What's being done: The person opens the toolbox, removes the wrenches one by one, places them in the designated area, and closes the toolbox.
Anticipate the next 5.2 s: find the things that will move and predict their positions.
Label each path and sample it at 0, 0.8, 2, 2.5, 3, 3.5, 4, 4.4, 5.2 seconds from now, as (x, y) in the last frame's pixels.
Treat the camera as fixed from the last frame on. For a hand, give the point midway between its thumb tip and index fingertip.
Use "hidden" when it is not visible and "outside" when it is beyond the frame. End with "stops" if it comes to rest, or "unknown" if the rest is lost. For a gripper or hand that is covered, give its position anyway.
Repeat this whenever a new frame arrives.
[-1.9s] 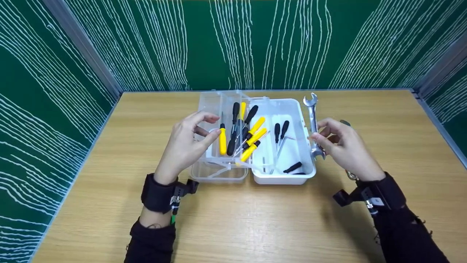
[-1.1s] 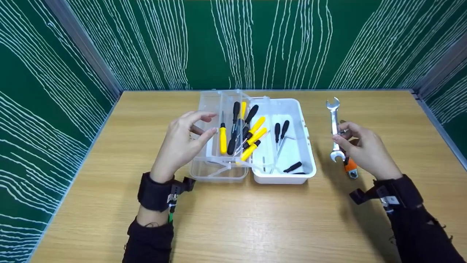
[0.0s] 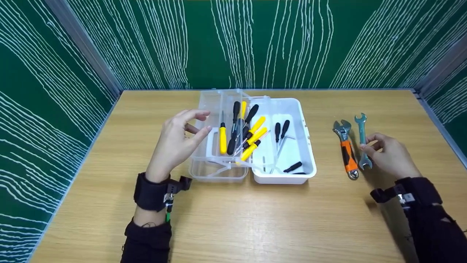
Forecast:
left hand: (220, 121) (220, 121) (220, 122) (222, 124) (220, 126) (207, 133) (199, 148) (202, 157) (206, 164)
right hand: (370, 143) (376, 146) (374, 151) (374, 148) (351, 134) (319, 129) (315, 132) stops

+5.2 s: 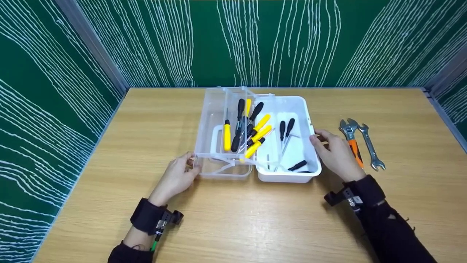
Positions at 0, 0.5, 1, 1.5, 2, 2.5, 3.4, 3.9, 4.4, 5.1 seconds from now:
white toolbox with clear hinged lid: (258, 137) (258, 137) (259, 135) (260, 134) (261, 133) (264, 132) (270, 131) (275, 130) (280, 131) (284, 131)
left hand: (210, 161) (207, 157) (206, 149) (206, 144) (212, 136) (224, 137) (236, 135) (250, 132) (262, 132) (285, 134)

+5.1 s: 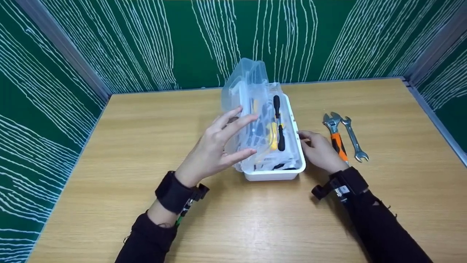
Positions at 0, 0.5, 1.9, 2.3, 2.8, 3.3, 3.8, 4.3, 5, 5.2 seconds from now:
left hand: (266, 132) (283, 135) (307, 146) (311, 152) (303, 147) (263, 128) stops
right hand: (304, 134) (304, 135) (304, 135) (305, 137) (303, 137) (305, 136) (307, 134) (309, 133) (319, 124) (316, 122)

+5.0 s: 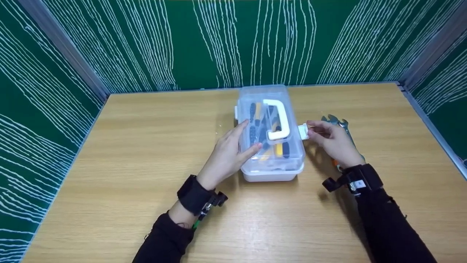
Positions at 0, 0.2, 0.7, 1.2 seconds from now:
right hand: (317, 125) (315, 124) (308, 126) (306, 127)

